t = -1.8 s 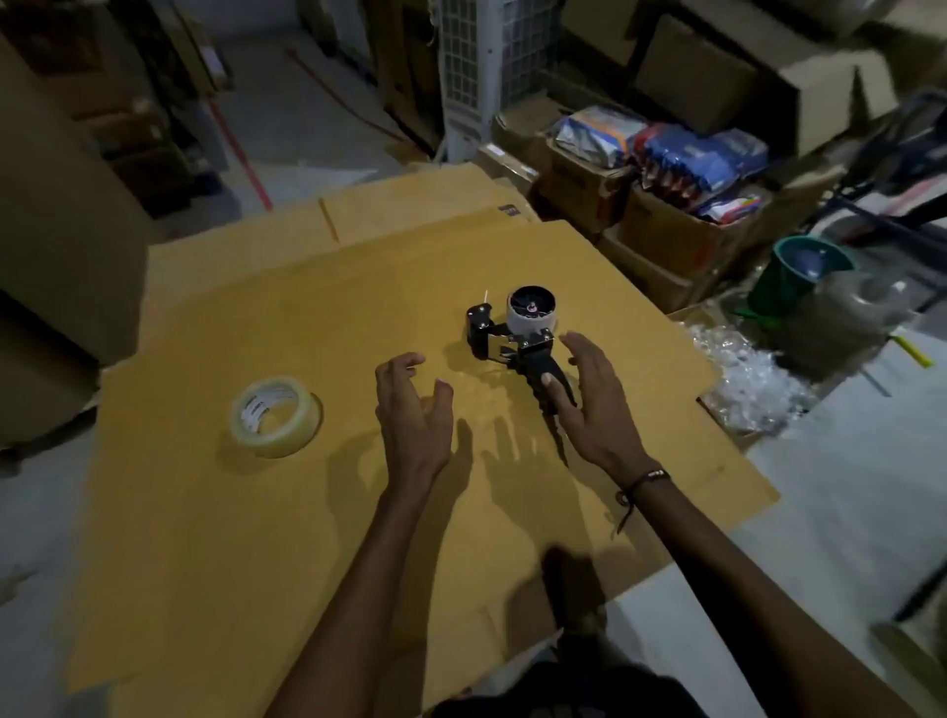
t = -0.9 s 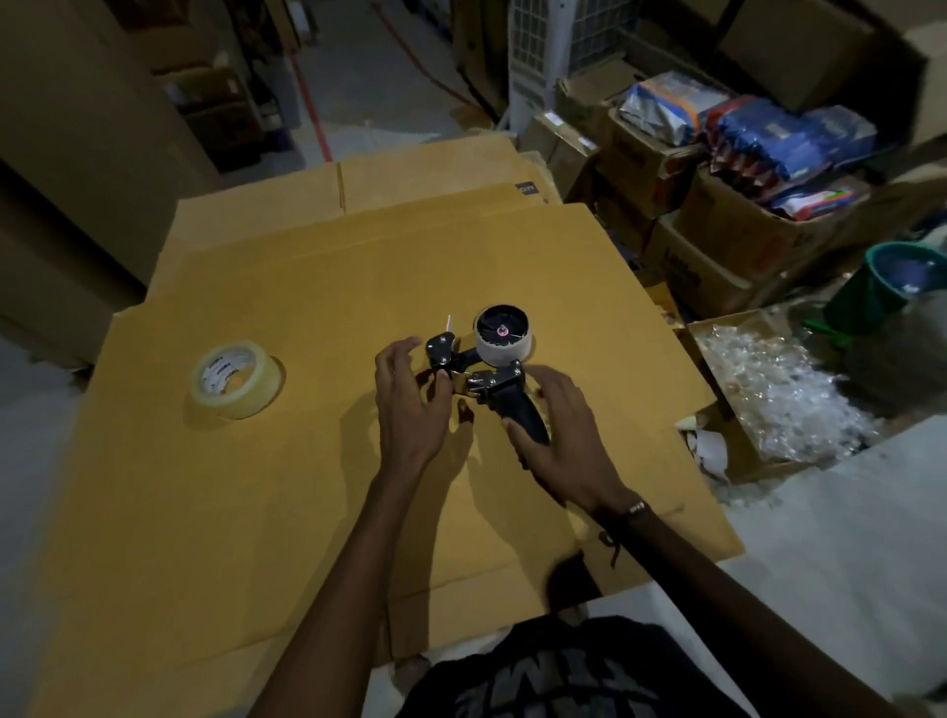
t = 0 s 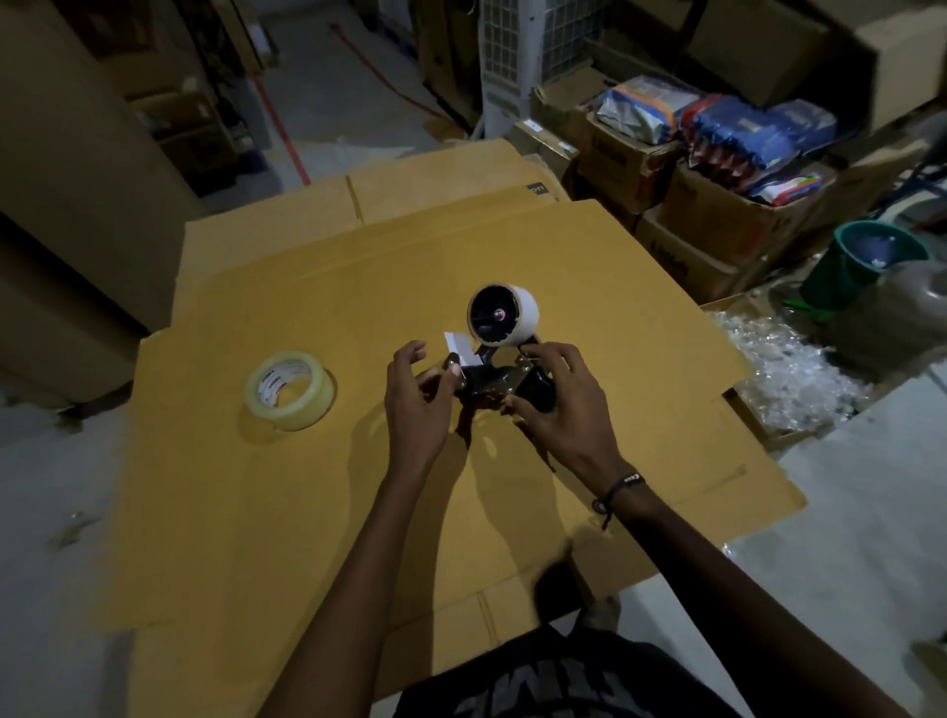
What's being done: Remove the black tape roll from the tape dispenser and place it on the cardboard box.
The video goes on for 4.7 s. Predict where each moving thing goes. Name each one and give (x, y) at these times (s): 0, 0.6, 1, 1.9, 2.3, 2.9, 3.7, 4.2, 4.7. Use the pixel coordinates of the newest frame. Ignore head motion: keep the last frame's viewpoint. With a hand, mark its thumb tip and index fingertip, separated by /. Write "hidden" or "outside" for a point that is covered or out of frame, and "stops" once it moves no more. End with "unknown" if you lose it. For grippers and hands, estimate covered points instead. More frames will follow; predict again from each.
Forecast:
black tape dispenser: (500, 378) (499, 369) (507, 350) (494, 379) (498, 393) (482, 387) (481, 417) stops
empty white tape core: (503, 315) (494, 331) (499, 298) (449, 342) (465, 336) (441, 344) (466, 356) stops
left hand: (450, 367)/(427, 342) (431, 351)/(414, 326) (439, 350)/(419, 328) (450, 357)/(413, 330) (463, 338)/(438, 312) (436, 350)/(410, 328) (460, 376)/(438, 327) (458, 376)/(435, 332) (474, 385)/(445, 323)
right hand: (509, 397)/(527, 348) (507, 362)/(524, 347) (503, 367)/(524, 323) (495, 417)/(505, 355) (502, 400)/(516, 365) (486, 401)/(504, 354) (488, 367)/(493, 315) (491, 371)/(477, 320) (497, 388)/(483, 337)

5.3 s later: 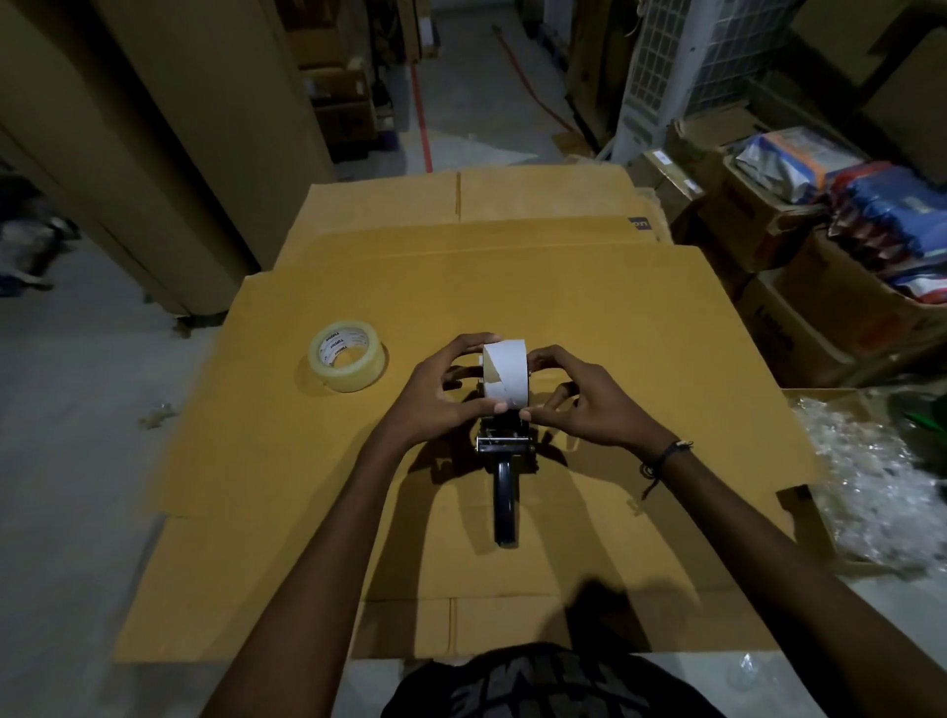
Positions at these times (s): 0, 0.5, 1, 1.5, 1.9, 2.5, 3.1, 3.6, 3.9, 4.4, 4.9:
empty white tape core: (505, 373) (506, 373) (497, 374) (458, 377) (460, 352) (427, 323) (495, 279) (443, 287) (365, 263) (342, 286) (349, 302)
left hand: (505, 403)/(499, 338) (506, 403)/(500, 337) (495, 402)/(489, 339) (458, 408)/(451, 342) (447, 358)/(439, 312) (385, 322)/(370, 259) (441, 288)/(440, 266) (389, 310)/(391, 280) (303, 285)/(315, 258) (301, 295)/(313, 285) (287, 298)/(294, 285)
right hand: (524, 414)/(528, 365) (522, 414)/(527, 367) (520, 414)/(525, 368) (526, 410)/(527, 365) (491, 374)/(505, 279) (426, 352)/(449, 280) (482, 321)/(506, 235) (441, 328)/(446, 242) (354, 292)/(373, 220) (331, 297)/(349, 257) (332, 289)/(344, 248)

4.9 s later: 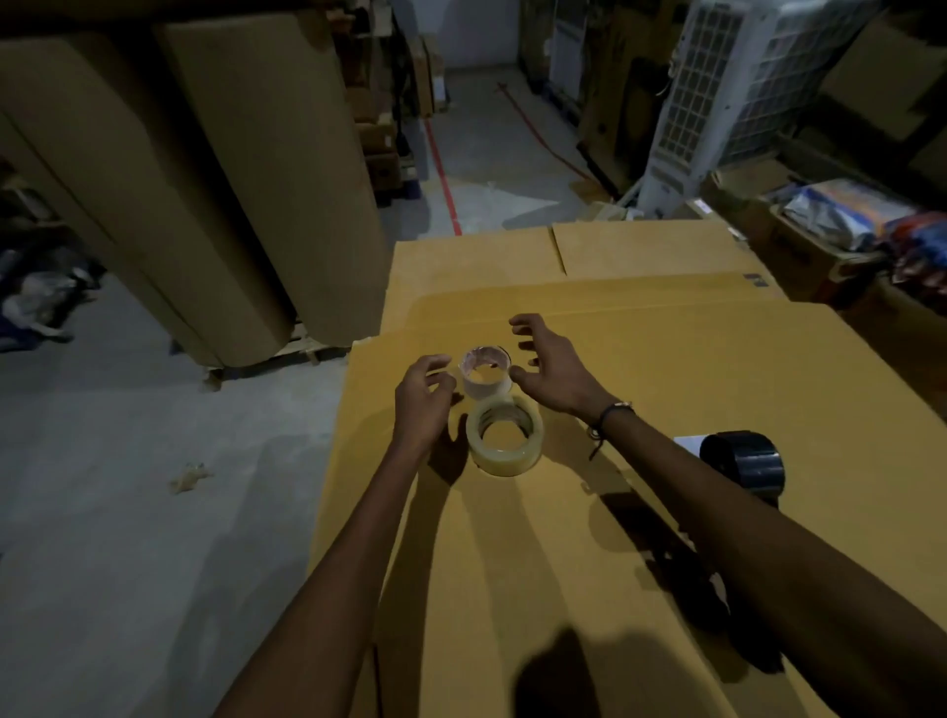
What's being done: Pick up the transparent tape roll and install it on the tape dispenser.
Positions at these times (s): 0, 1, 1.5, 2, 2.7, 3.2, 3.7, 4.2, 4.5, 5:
black tape dispenser: (740, 489) (737, 534) (736, 525) (741, 530) (741, 521) (735, 511) stops
transparent tape roll: (505, 435) (505, 435) (505, 435) (505, 435) (505, 435) (505, 435) (505, 435) (505, 434) (520, 433) (663, 404)
left hand: (447, 374)/(449, 359) (736, 511)/(722, 428) (711, 491)/(722, 414) (693, 512)/(699, 424) (691, 490)/(676, 433) (689, 469)/(683, 425) (557, 464)/(544, 426) (506, 475)/(463, 419) (509, 470)/(470, 415) (650, 423)/(626, 376)
right hand: (508, 367)/(515, 321) (736, 596)/(777, 538) (782, 575)/(777, 536) (778, 570)/(785, 522) (770, 488)/(780, 429) (764, 480)/(742, 409) (652, 446)/(630, 386) (520, 471)/(515, 383) (520, 471)/(523, 382) (665, 441)/(658, 348)

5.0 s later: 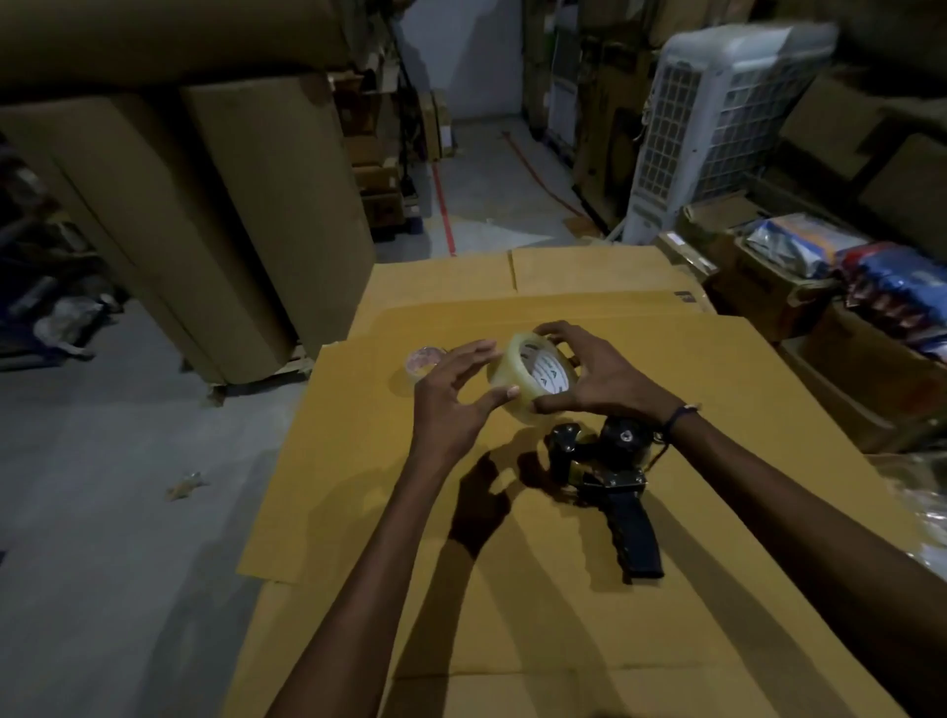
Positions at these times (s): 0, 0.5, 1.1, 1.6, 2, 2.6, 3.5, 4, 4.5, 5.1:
transparent tape roll: (533, 376) (637, 365) (654, 361) (640, 337) (642, 328) (641, 327) (631, 337) (628, 337) (611, 325) (626, 325)
left hand: (512, 386)/(497, 350) (612, 345)/(606, 325) (656, 347)/(629, 315) (667, 366)/(619, 288) (668, 360)/(615, 269) (650, 364)/(617, 269) (644, 328)/(619, 288) (631, 321)/(613, 295) (610, 304)/(594, 292) (626, 322)/(607, 285)
right hand: (529, 404)/(534, 333) (643, 370)/(639, 317) (677, 339)/(654, 344) (662, 314)/(641, 331) (671, 308)/(642, 310) (666, 350)/(661, 267) (654, 341)/(641, 282) (650, 331)/(644, 287) (637, 338)/(628, 282) (641, 338)/(640, 286)

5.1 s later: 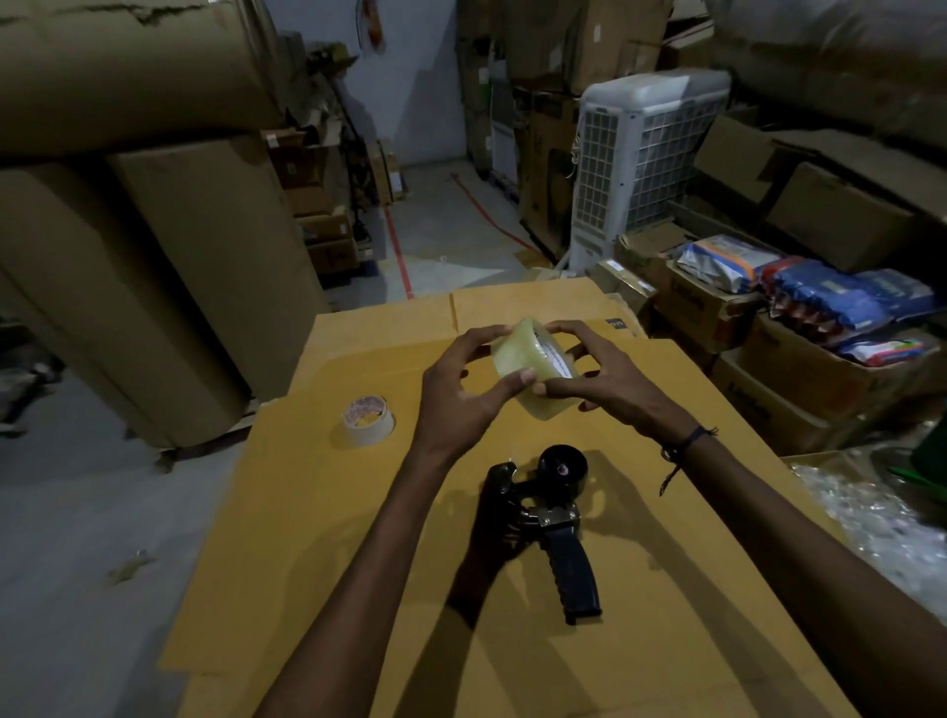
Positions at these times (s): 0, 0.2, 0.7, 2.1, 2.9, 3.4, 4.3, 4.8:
transparent tape roll: (534, 367) (541, 370) (555, 375) (575, 442) (557, 447) (560, 451) (562, 459) (562, 460)
left hand: (525, 368)/(508, 333) (499, 349)/(506, 335) (509, 368)/(509, 361) (514, 415)/(515, 426) (509, 425)/(511, 432) (536, 452)/(533, 411) (541, 462)/(544, 427) (552, 475)/(543, 427)
right hand: (540, 383)/(543, 329) (542, 388)/(548, 330) (544, 396)/(558, 334) (561, 471)/(587, 396) (527, 473)/(577, 418) (541, 473)/(574, 417) (553, 476)/(574, 425) (575, 482)/(580, 424)

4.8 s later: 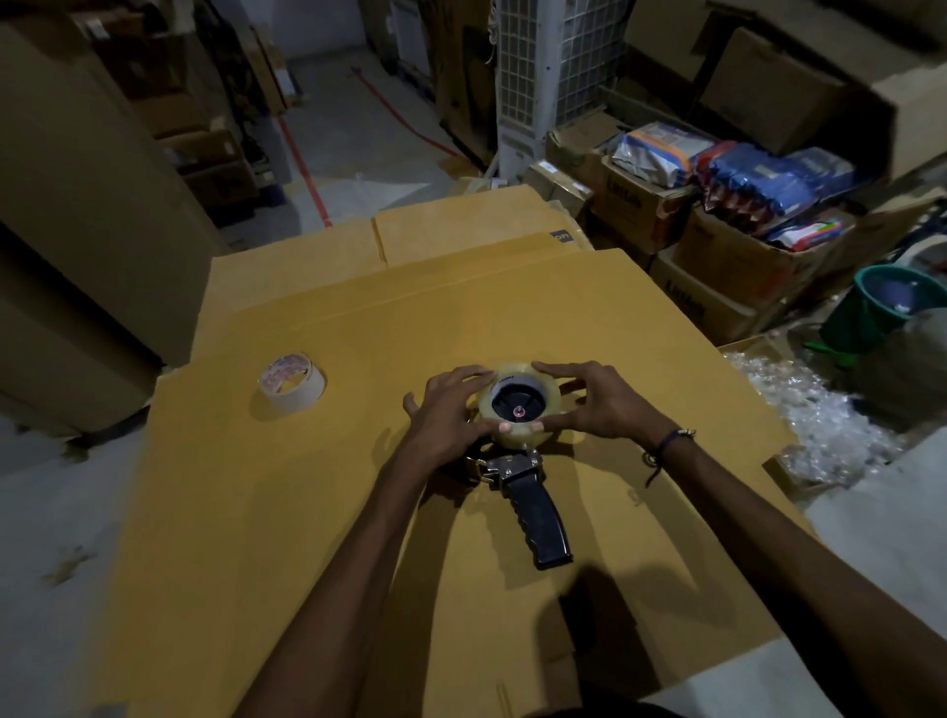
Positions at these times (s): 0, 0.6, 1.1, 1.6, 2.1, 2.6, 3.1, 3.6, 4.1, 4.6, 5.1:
left hand: (510, 423)/(494, 370) (514, 427)/(496, 376) (514, 432)/(496, 380) (516, 434)/(497, 382) (515, 436)/(497, 385) (517, 433)/(497, 385) (452, 420)/(440, 396) (471, 437)/(456, 409) (469, 434)/(457, 407) (466, 426)/(455, 398) (449, 425)/(444, 410)
right hand: (535, 428)/(535, 361) (541, 434)/(537, 368) (543, 439)/(538, 375) (541, 438)/(538, 376) (540, 441)/(538, 378) (540, 438)/(534, 379) (535, 434)/(546, 373) (511, 442)/(526, 379) (510, 439)/(534, 381) (520, 441)/(523, 374) (477, 469)/(475, 443)

